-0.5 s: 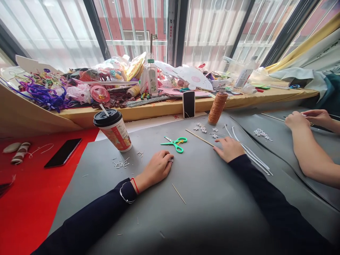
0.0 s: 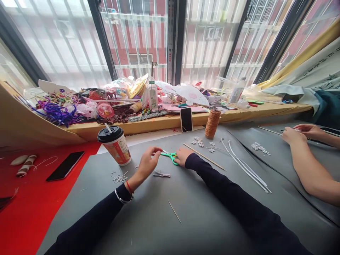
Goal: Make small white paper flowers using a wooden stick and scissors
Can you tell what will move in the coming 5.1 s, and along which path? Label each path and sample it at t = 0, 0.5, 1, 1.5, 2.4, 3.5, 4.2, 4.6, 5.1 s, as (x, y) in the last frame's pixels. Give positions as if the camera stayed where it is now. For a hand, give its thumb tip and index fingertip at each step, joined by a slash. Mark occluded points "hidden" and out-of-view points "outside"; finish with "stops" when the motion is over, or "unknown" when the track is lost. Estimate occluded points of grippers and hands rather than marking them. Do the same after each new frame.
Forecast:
green-handled scissors: (170, 155) (180, 142) (183, 139) (166, 135) (168, 132) (174, 151) stops
small bundle of folded white paper strips: (162, 174) (162, 174) (162, 174) (162, 174) (162, 174) hidden (164, 167) stops
left hand: (159, 151)/(163, 150) (174, 131)/(173, 129) (164, 127)/(164, 128) (154, 130)/(154, 132) (154, 126)/(153, 129) (167, 174)/(169, 174) (163, 168)/(157, 168) (163, 167)/(162, 165) (163, 167)/(163, 166)
right hand: (175, 160)/(177, 157) (179, 147)/(181, 145) (181, 138)/(180, 148) (164, 135)/(164, 144) (165, 142)/(168, 139) (173, 157)/(175, 157) (166, 164)/(163, 165) (164, 166)/(161, 166) (164, 166)/(166, 168)

